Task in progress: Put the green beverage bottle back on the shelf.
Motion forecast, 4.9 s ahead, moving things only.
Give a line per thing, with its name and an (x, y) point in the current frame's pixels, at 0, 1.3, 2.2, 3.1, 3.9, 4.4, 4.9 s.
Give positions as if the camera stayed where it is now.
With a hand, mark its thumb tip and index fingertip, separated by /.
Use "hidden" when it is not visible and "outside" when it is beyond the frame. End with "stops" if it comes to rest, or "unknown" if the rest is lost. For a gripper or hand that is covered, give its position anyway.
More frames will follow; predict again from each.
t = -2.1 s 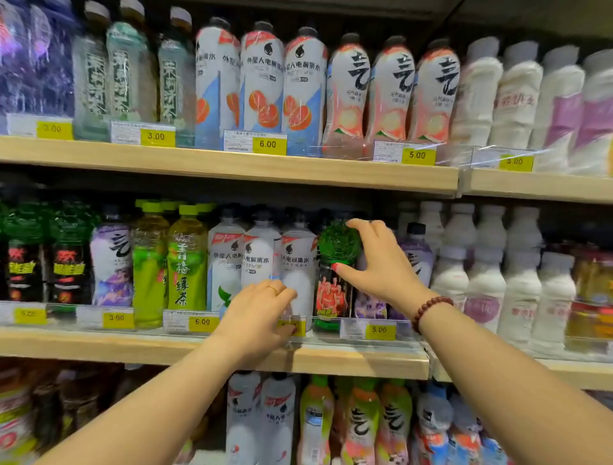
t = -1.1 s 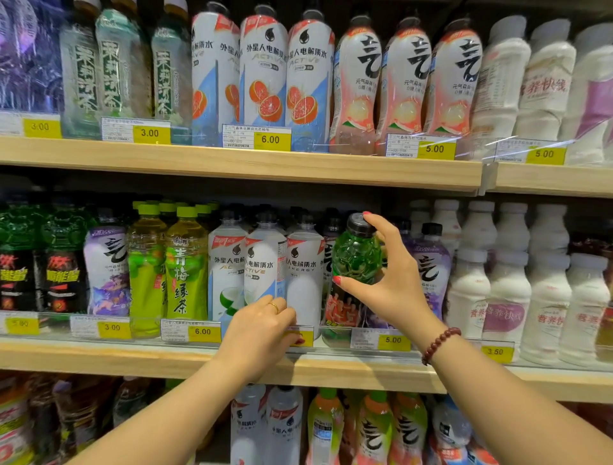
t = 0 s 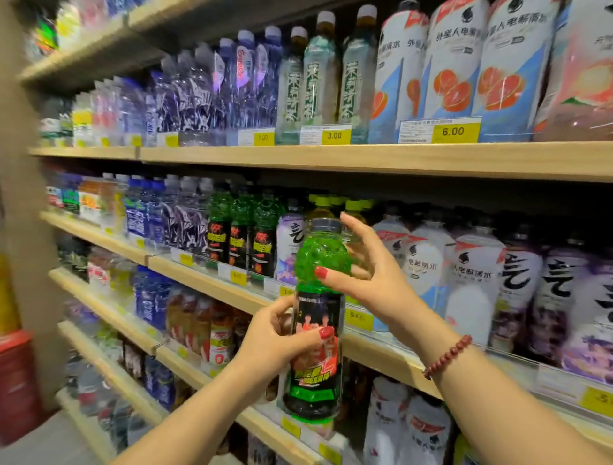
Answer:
green energy drink bottle with black and red label: (318, 321) (206, 210) (242, 220) (262, 231) (266, 236) stops
left hand: (331, 333)/(325, 302) (220, 223)/(209, 207) (244, 234)/(238, 216) (259, 244)/(257, 224) (260, 259)/(251, 237) (258, 258)/(251, 237) (248, 270)/(246, 272)
right hand: (315, 273)/(335, 216) (295, 295)/(302, 293) (294, 288)/(301, 290) (291, 286)/(303, 291) (289, 285)/(301, 290) (287, 283)/(300, 292) (267, 237)/(281, 219)

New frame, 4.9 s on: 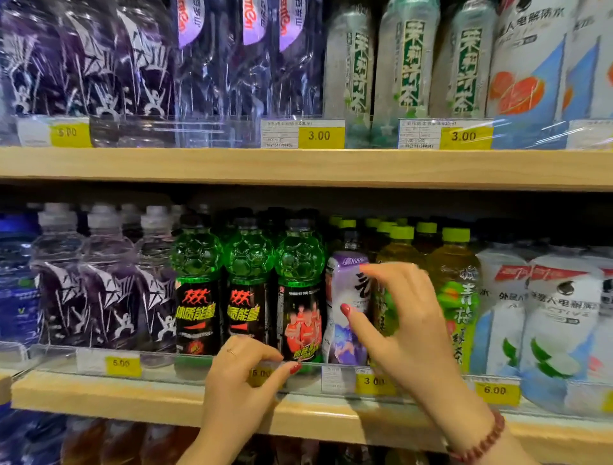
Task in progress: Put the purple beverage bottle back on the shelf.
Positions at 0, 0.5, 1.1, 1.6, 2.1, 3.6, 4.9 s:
purple sparkling water bottle: (346, 299) (346, 299) (342, 307) (501, 305) outside outside outside
left hand: (294, 362)/(282, 363) (296, 369)/(281, 368) (294, 368)/(279, 369) (396, 383)/(381, 364) outside (588, 397)/(587, 393) outside
right hand: (348, 305)/(359, 269) (319, 303)/(338, 215) (313, 316)/(337, 230) (476, 275)/(584, 182) outside outside outside

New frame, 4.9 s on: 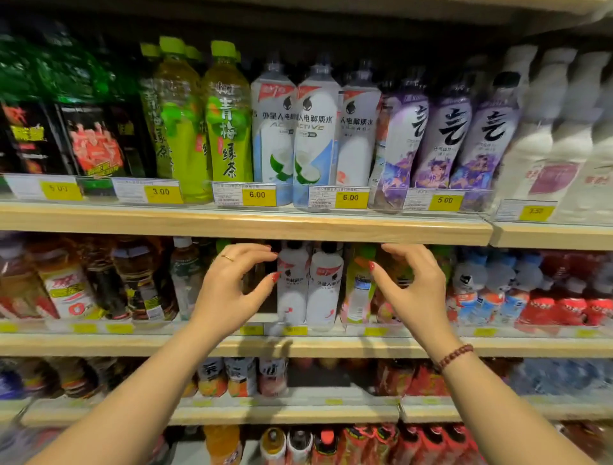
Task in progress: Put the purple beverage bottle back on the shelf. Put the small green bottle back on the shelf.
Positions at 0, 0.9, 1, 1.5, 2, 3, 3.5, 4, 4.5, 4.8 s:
small green and pink bottle with green cap: (222, 276) (222, 276) (222, 276) (224, 282) (269, 300) (376, 287) (370, 282) (365, 284) stops
left hand: (274, 276)/(275, 258) (184, 340)/(186, 313) (182, 338)/(185, 313) (181, 326)/(180, 321) (235, 342)/(234, 326) (311, 328)/(308, 321) (306, 321)/(304, 319) stops
right hand: (373, 266)/(381, 249) (216, 308)/(246, 295) (210, 303)/(238, 300) (212, 299)/(232, 290) (254, 316)/(275, 292) (360, 299)/(375, 282) (356, 292)/(376, 289) (351, 296)/(373, 298) (350, 308)/(370, 309) (351, 313)/(364, 309)

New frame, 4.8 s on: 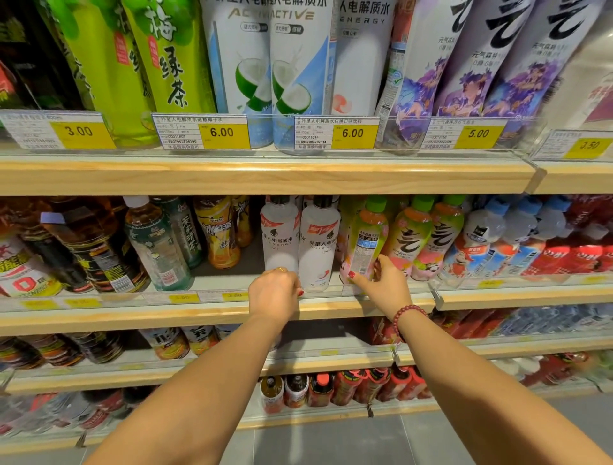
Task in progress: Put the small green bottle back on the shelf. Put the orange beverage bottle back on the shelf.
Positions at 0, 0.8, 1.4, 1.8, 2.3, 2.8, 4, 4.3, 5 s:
orange-amber drink bottle with black cap: (94, 246) (94, 246) (94, 246) (100, 241) (59, 255) outside (41, 386) (63, 372) (81, 347)
left hand: (295, 283)/(296, 281) (158, 308)/(145, 280) (124, 278)/(79, 257) (133, 259)/(90, 261) (111, 270)/(59, 262) (43, 327)/outside (91, 399)/(59, 381) (104, 388)/(77, 374) (120, 355)/(100, 350)
right hand: (349, 272)/(364, 267) (221, 306)/(232, 278) (175, 292)/(196, 298) (182, 291)/(201, 294) (182, 288)/(199, 295) (182, 288)/(205, 291) (187, 387)/(190, 365) (191, 368)/(203, 354) (191, 360)/(203, 366)

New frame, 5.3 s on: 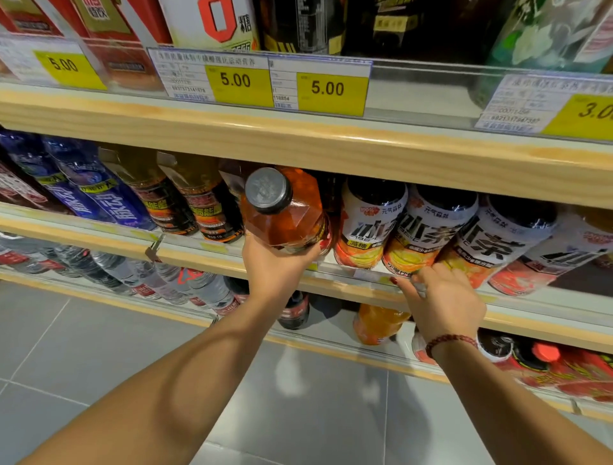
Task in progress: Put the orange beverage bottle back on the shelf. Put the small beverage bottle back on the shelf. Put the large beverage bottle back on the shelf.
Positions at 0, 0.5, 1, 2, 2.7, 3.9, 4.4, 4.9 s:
orange-amber drink bottle with black cap: (285, 213) (309, 208) (309, 211) (322, 216) stops
peach iced tea bottle with golden tea and pink-white label: (421, 348) (421, 348) (421, 348) (421, 348) (421, 348) (433, 339) (480, 367) outside
left hand: (325, 241)/(284, 213) (329, 232)/(292, 237) (320, 237)/(297, 237) (473, 320)/(468, 291) (490, 299)/(458, 275) (482, 294)/(471, 287) (478, 292)/(470, 286) (474, 296)/(473, 294)
right hand: (396, 278)/(416, 291) (397, 281)/(419, 292) (398, 281)/(418, 294) (556, 378)/(555, 357) (456, 350)/(466, 321) (432, 364)/(445, 333) (482, 397)/(517, 363) outside

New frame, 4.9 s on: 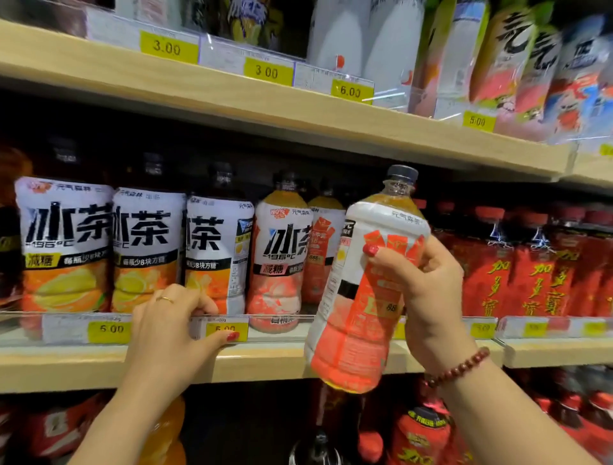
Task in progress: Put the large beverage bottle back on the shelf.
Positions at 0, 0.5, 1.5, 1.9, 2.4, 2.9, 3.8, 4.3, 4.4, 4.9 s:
peach iced tea bottle with golden tea and pink-white label: (369, 283) (351, 244) (335, 261) stops
iced tea bottle with dark tea and red-white label: (318, 451) (318, 451) (318, 451) (318, 451) (318, 451) outside outside outside outside (351, 451)
left hand: (233, 338)/(216, 316) (231, 342)/(216, 318) (296, 333)/(281, 322) (296, 329)/(280, 318) (294, 323)/(279, 311) (292, 319)/(276, 306) (296, 317)/(278, 303) (295, 316)/(276, 301) (296, 315)/(277, 300) (293, 321)/(279, 310)
right hand: (366, 260)/(380, 229) (331, 237)/(377, 201) (317, 286)/(343, 280) (328, 294)/(348, 266) (315, 461)/(334, 422) outside/(320, 440) outside/(314, 450) outside/(308, 461) outside/(313, 460) (342, 440)/(359, 417)

